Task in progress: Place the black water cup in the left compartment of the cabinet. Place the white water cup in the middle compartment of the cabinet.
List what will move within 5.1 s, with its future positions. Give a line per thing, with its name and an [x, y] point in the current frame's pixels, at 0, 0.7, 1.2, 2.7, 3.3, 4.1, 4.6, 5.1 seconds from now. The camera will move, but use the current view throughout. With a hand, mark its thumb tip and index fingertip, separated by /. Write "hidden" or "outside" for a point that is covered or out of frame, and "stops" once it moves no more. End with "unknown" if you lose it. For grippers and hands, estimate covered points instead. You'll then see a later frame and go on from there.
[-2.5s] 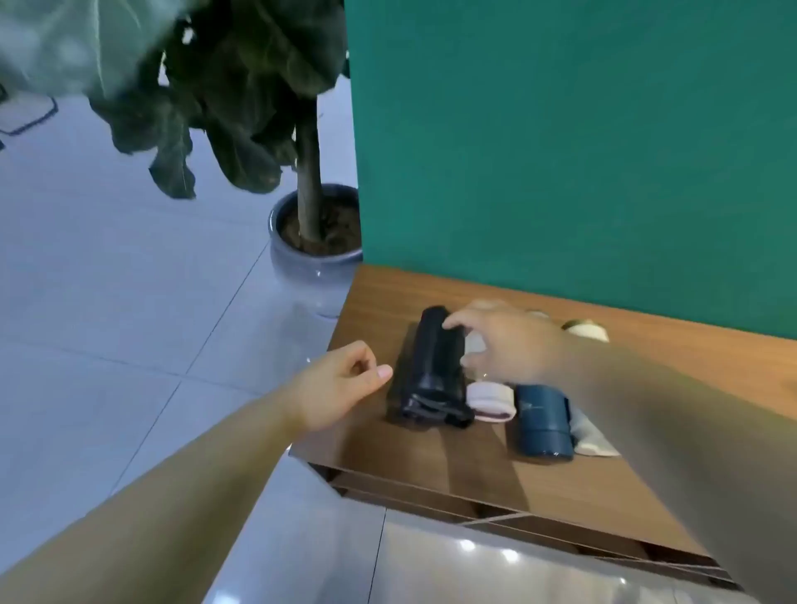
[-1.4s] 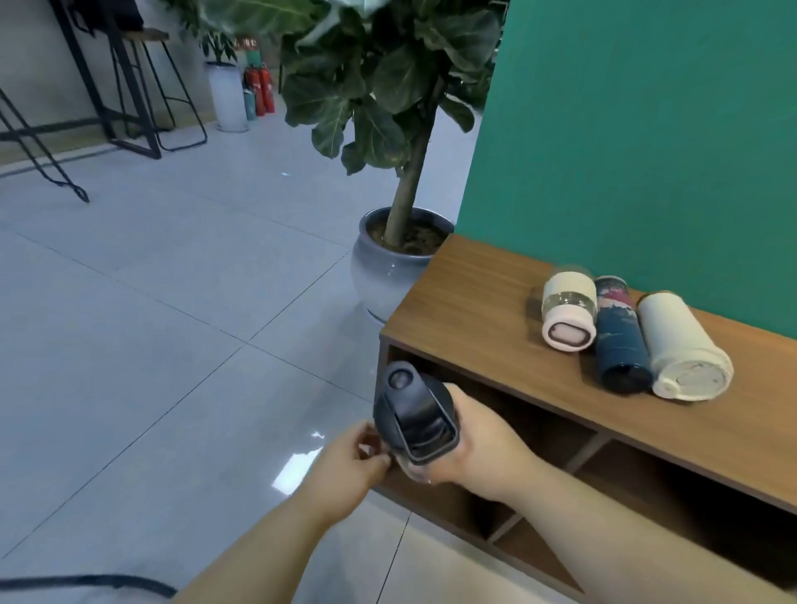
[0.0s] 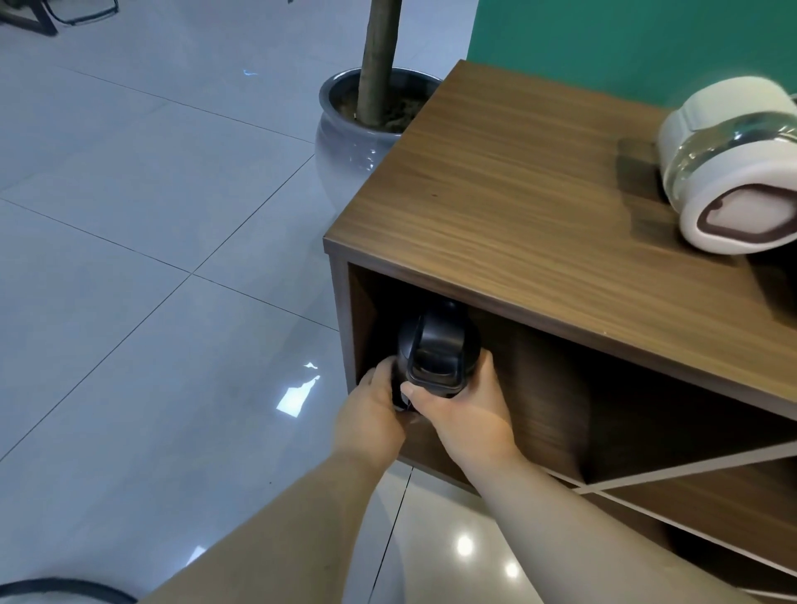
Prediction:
glass bottle with white sleeve and lid: [735, 162] [735, 162] [735, 162] outside [582, 483] [549, 403] stops
left hand: [410, 404]/[399, 362] [400, 401]/[397, 359] [413, 440]/[385, 388] [555, 535]/[500, 386] [576, 571]/[540, 459] [535, 457]/[505, 397] [519, 447]/[497, 400] [520, 449]/[496, 400]
right hand: [398, 392]/[442, 348] [396, 400]/[463, 351] [524, 475]/[575, 383] unknown

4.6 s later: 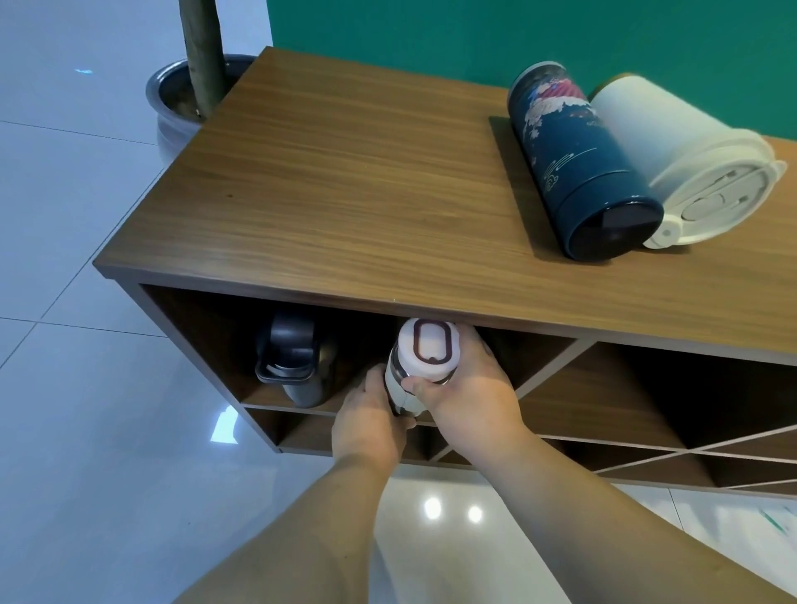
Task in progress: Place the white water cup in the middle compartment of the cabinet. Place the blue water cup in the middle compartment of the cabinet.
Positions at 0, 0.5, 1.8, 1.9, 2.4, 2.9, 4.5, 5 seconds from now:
blue patterned thermos: [579, 163] [579, 163] [588, 133] [636, 142] outside [649, 416] [594, 386] [602, 385]
left hand: [408, 412]/[384, 374] [409, 413]/[383, 374] [464, 428]/[467, 396] [471, 432]/[478, 400] outside/[594, 439] [596, 478]/[559, 417] [539, 429]/[521, 391] [567, 454]/[521, 388]
right hand: [406, 380]/[438, 325] [402, 384]/[449, 319] [590, 198]/[671, 180] [651, 195]/[755, 150] outside [647, 424]/[700, 362] [596, 398]/[622, 343] [616, 445]/[646, 371]

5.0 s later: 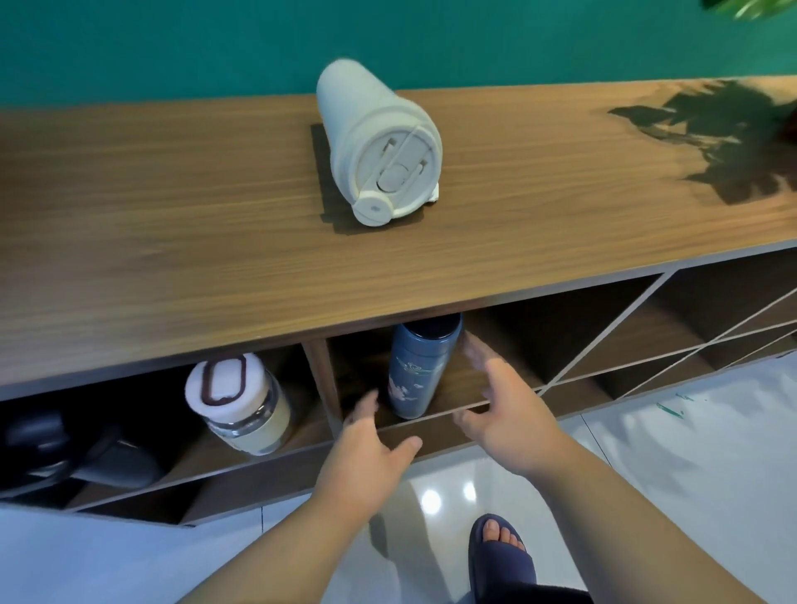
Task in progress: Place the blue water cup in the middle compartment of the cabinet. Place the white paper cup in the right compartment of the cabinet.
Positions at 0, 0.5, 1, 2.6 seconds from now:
white lidded coffee tumbler: [377, 141] [377, 141] [376, 127] [512, 349]
left hand: [418, 437]/[372, 385] [377, 435]/[376, 411] [361, 433]/[364, 411] [516, 406]/[497, 373]
right hand: [450, 414]/[463, 335] [458, 190]/[499, 146] [328, 137]/[437, 152] [519, 377]/[561, 300]

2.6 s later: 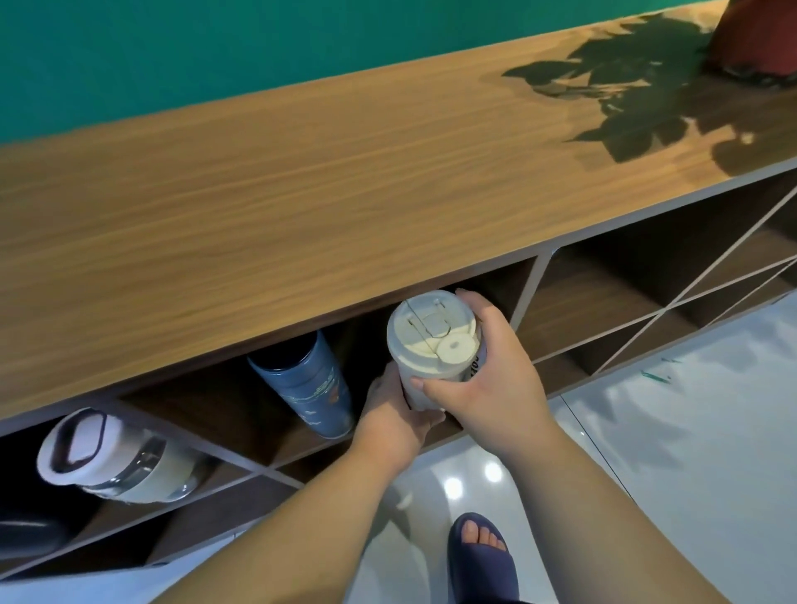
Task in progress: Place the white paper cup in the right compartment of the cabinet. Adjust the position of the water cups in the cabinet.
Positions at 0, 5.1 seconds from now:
blue patterned thermos: [305, 386] [316, 372]
white lidded coffee tumbler: [433, 349] [452, 341]
left hand: [445, 410]/[426, 375] [318, 421]/[293, 379]
right hand: [411, 389]/[448, 295] [263, 409]/[312, 317]

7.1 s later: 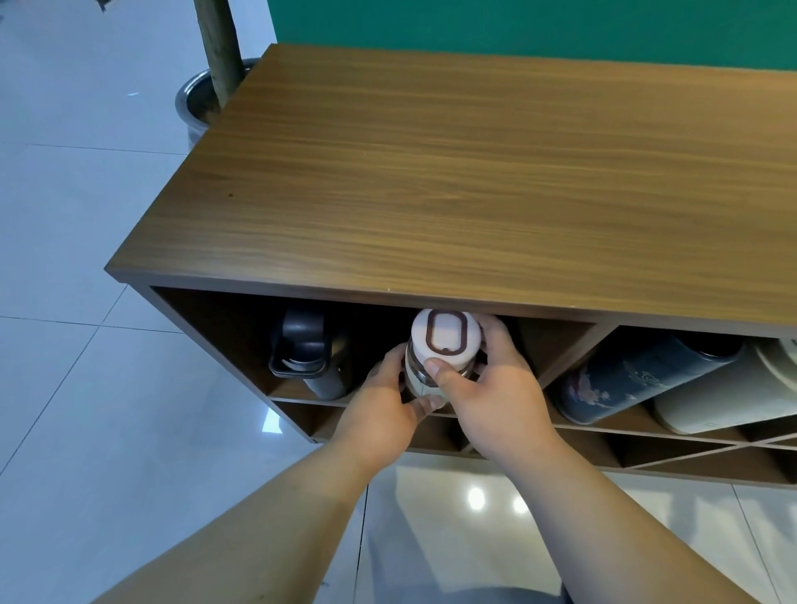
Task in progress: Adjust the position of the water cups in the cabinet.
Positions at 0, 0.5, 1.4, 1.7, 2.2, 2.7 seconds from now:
left hand: [433, 397]/[418, 343] [431, 397]/[416, 342] [342, 428]/[323, 411] [343, 398]/[298, 344] [334, 381]/[305, 346] [329, 385]/[309, 347]
right hand: [429, 365]/[459, 317] [430, 367]/[457, 313] [334, 394]/[362, 297] [316, 380]/[345, 286] [300, 374]/[338, 292] [304, 387]/[346, 303]

